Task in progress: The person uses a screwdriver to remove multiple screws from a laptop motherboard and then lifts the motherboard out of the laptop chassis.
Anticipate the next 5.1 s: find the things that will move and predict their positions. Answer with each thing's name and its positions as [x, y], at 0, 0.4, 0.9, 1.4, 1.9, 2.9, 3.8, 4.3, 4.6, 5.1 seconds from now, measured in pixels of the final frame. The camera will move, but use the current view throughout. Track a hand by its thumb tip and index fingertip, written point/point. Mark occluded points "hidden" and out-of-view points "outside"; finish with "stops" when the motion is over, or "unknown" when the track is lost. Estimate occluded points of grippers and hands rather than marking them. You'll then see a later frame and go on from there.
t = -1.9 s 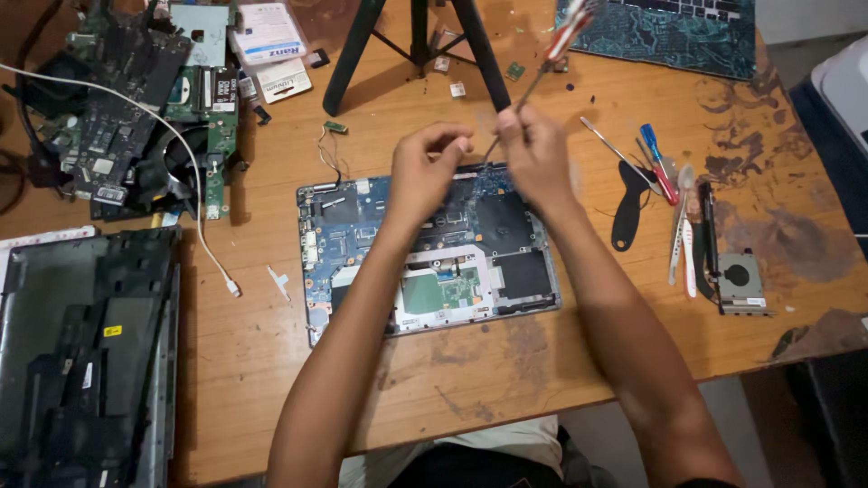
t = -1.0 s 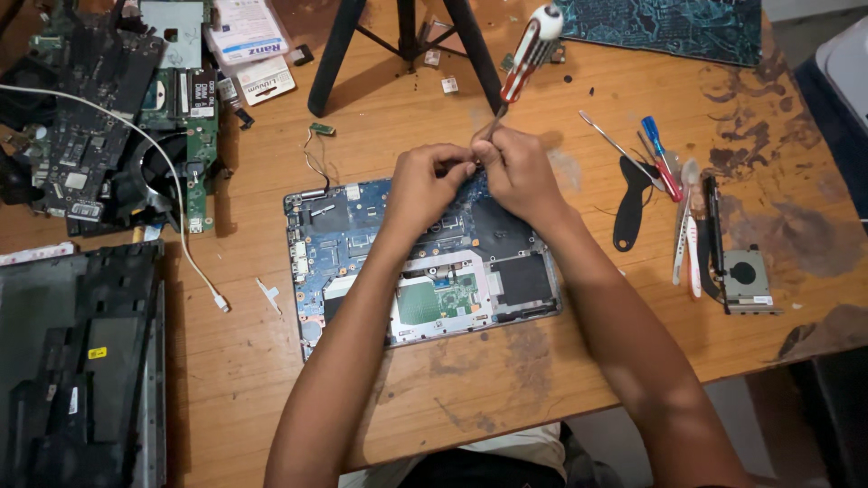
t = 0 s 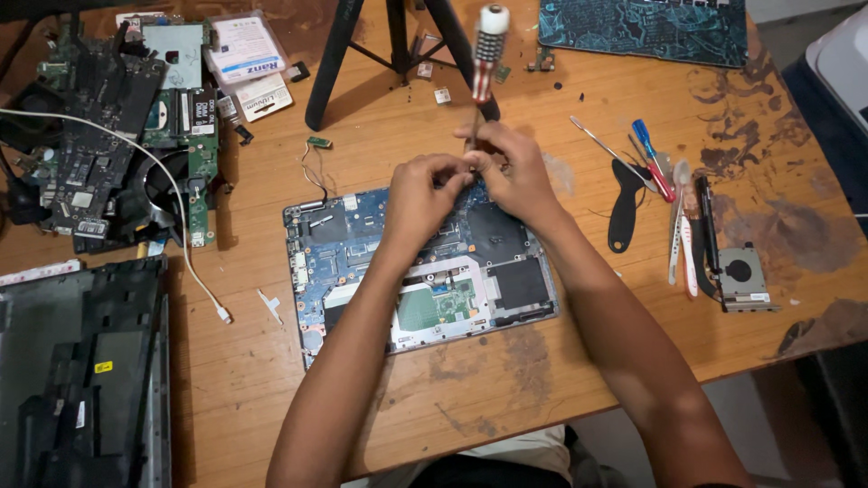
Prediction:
large screwdriver with stars-and-stripes handle: [481, 84] [502, 84] [489, 101] [494, 95] [491, 98] [488, 92] [420, 94] [423, 99] [458, 138] [687, 167]
left hand: [468, 178]/[463, 167] [467, 172]/[469, 161] [467, 174]/[464, 163] [467, 175]/[464, 164] [466, 176]/[463, 166] [477, 172]/[465, 170] [469, 166]/[449, 166] [469, 164]/[452, 163] [494, 173]/[483, 169] [554, 239]/[547, 241]
right hand: [468, 156]/[462, 136] [476, 152]/[468, 134] [474, 159]/[462, 145] [475, 156]/[465, 146] [474, 158]/[470, 152] [478, 99]/[465, 87] [583, 327]/[593, 316] [609, 292]/[610, 282] [579, 250]/[582, 230] [670, 208]/[674, 206]

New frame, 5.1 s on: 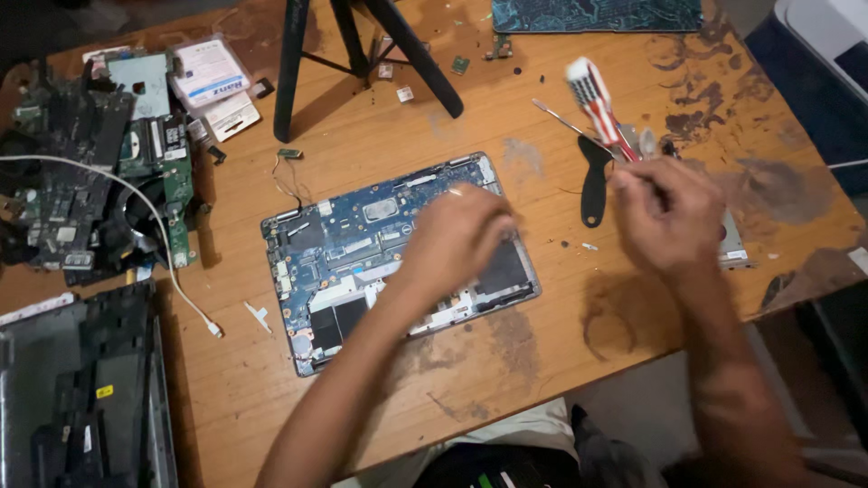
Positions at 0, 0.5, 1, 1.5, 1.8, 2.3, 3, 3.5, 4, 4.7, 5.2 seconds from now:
large screwdriver with stars-and-stripes handle: [612, 136] [608, 170] stops
small red screwdriver: [618, 149] [618, 149] [618, 149] [676, 77] [499, 102] [434, 139] [426, 137] [421, 137] [427, 135] stops
left hand: [513, 222]/[508, 225] [314, 178]/[320, 172] [337, 182]/[337, 178] [336, 184]/[337, 183] [337, 185]/[337, 185] [336, 184]/[336, 186] [337, 185]/[339, 186] [371, 181]/[367, 182] [431, 172]/[427, 161] [430, 163]/[421, 163] [430, 167]/[424, 153]
right hand: [619, 179]/[624, 176] [625, 207]/[638, 199] [627, 154]/[638, 152] [667, 82]/[678, 68] [505, 94]/[504, 83] [436, 140]/[439, 137] [431, 141]/[432, 140] [425, 146]/[424, 121] [421, 149]/[429, 127] [431, 146]/[420, 128] [425, 157]/[428, 139]

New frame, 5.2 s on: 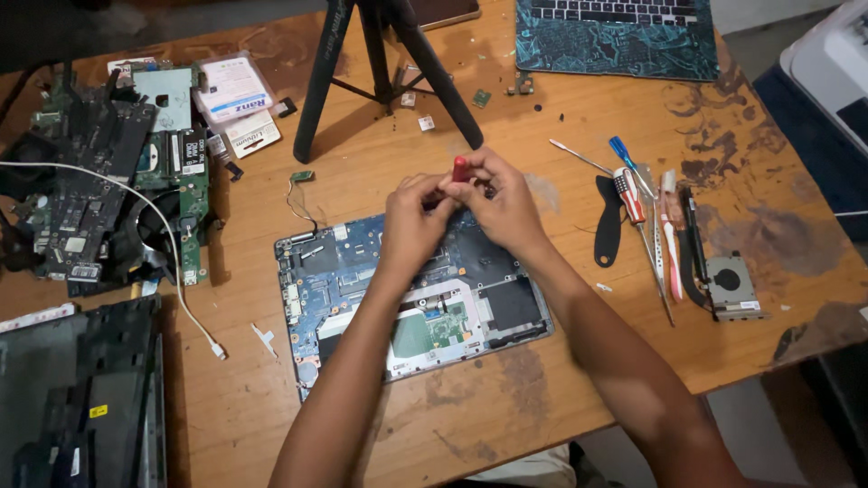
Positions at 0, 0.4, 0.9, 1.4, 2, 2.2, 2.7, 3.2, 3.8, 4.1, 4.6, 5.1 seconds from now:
small red screwdriver: [460, 171] [455, 168] [463, 171] [475, 162] [491, 153] [495, 148] [520, 136] [651, 89] [685, 97] [678, 100] [603, 102] [448, 163]
left hand: [455, 194]/[449, 180] [453, 191]/[444, 187] [452, 195]/[446, 183] [451, 200]/[452, 185] [458, 204]/[459, 197] [454, 199]/[453, 193] [458, 219]/[458, 211] [538, 271]/[546, 273] [612, 360]/[608, 350] [605, 337]/[606, 329] [404, 181]/[400, 179] [405, 206]/[408, 200]
right hand: [451, 186]/[455, 168] [448, 186]/[449, 167] [445, 186]/[446, 164] [461, 174]/[461, 154] [476, 166]/[477, 144] [480, 160]/[481, 141] [502, 146]/[507, 128] [636, 93]/[638, 81] [712, 84]/[706, 81] [706, 88]/[701, 79] [591, 100]/[610, 86] [442, 174]/[452, 148]

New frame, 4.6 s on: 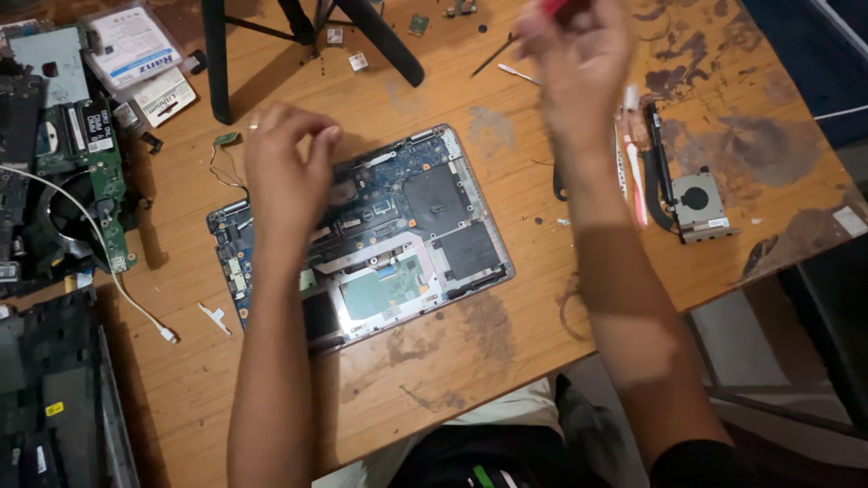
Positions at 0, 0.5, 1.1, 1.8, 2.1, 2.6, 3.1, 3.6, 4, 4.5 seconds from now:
small red screwdriver: [542, 14] [377, 105] [367, 120] [361, 116] [343, 127] [337, 125] [333, 125] [335, 127] [339, 137] [350, 120]
left hand: [332, 131]/[327, 130] [342, 160]/[345, 154] [361, 164]/[364, 151] [360, 159]/[352, 155] [362, 162]/[349, 150] [363, 164]/[358, 147] [352, 155]/[355, 144] [356, 155]/[351, 143] [359, 157]/[350, 148] [363, 154]/[355, 146]
right hand: [528, 12]/outside [373, 119]/[380, 87] [364, 136]/[366, 106] [352, 133]/[358, 118] [351, 132]/[330, 115] [342, 135]/[329, 118] [334, 137]/[342, 123] [332, 141]/[333, 116] [342, 128]/[333, 122] [355, 117]/[340, 102]

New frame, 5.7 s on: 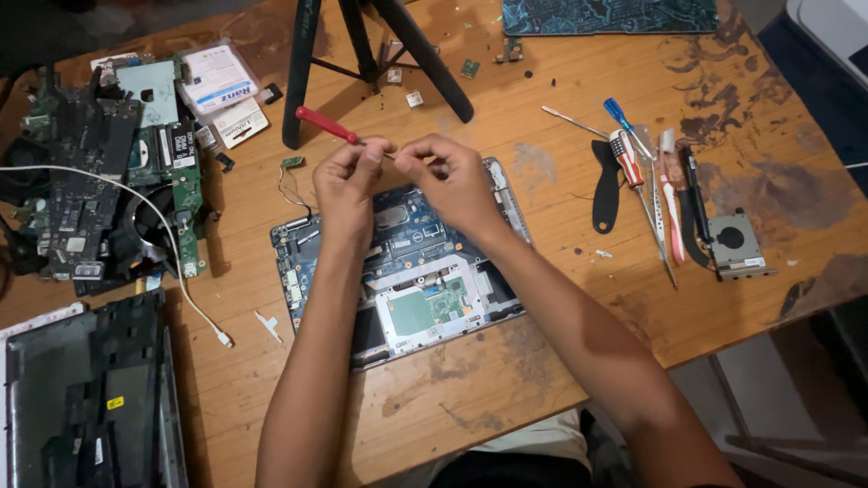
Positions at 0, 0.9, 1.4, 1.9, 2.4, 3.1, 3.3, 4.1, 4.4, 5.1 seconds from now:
small red screwdriver: [339, 131] [310, 142] [307, 140] [312, 140] [312, 139] [315, 140] [316, 139] [317, 139] [321, 132] [388, 141]
small silver metal bracket: hidden [430, 189] [430, 189] [430, 189] [430, 189] [430, 189] [430, 189] [491, 159] [573, 176] [567, 189]
left hand: [376, 147]/[386, 148] [345, 154]/[355, 155] [343, 152]/[353, 154] [346, 151]/[357, 153] [348, 152]/[358, 152] [349, 153]/[359, 151] [352, 153]/[362, 152] [353, 152]/[366, 151] [356, 149]/[368, 147] [407, 169]/[411, 169]
right hand: [403, 161]/[402, 160] [622, 292]/[613, 273] [631, 334]/[616, 319] [595, 238]/[596, 229] [563, 199]/[564, 195] [500, 193]/[502, 185] [451, 197]/[449, 185] [503, 166]/[508, 159] [585, 183]/[591, 176] [564, 183]/[563, 156]

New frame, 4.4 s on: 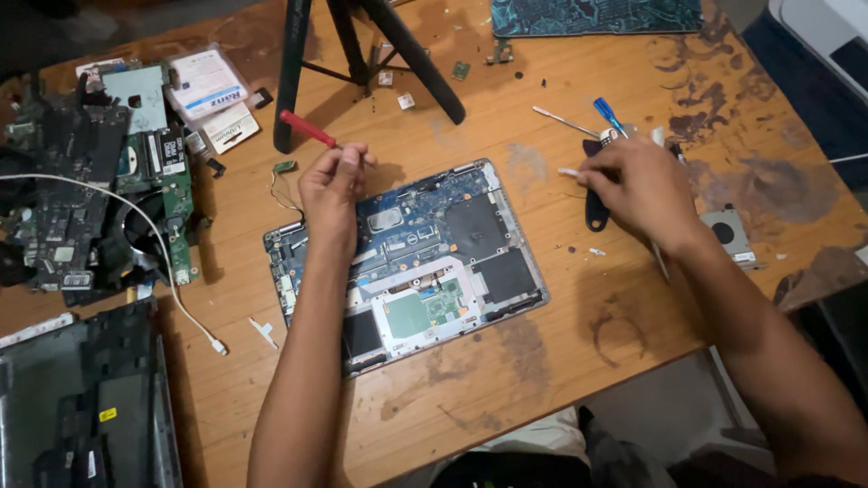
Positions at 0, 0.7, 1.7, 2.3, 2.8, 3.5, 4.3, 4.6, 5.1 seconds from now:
small red screwdriver: [317, 134] [385, 141] [480, 186] [476, 191] [472, 192] [472, 195] [481, 188] stops
left hand: [353, 150]/[365, 149] [404, 168]/[408, 169] [403, 200]/[399, 192] [402, 188]/[398, 184] [404, 189]/[400, 187] [394, 187]/[395, 189] [396, 178]/[393, 177] [410, 175]/[405, 171] [432, 185]/[427, 182]
right hand: [580, 179]/[585, 172] [560, 178]/[558, 152] [466, 189]/[458, 178] [458, 197]/[451, 184] [455, 198]/[447, 188] [454, 199]/[447, 189] [464, 189]/[456, 180] [470, 184]/[462, 176] [470, 184]/[462, 175]

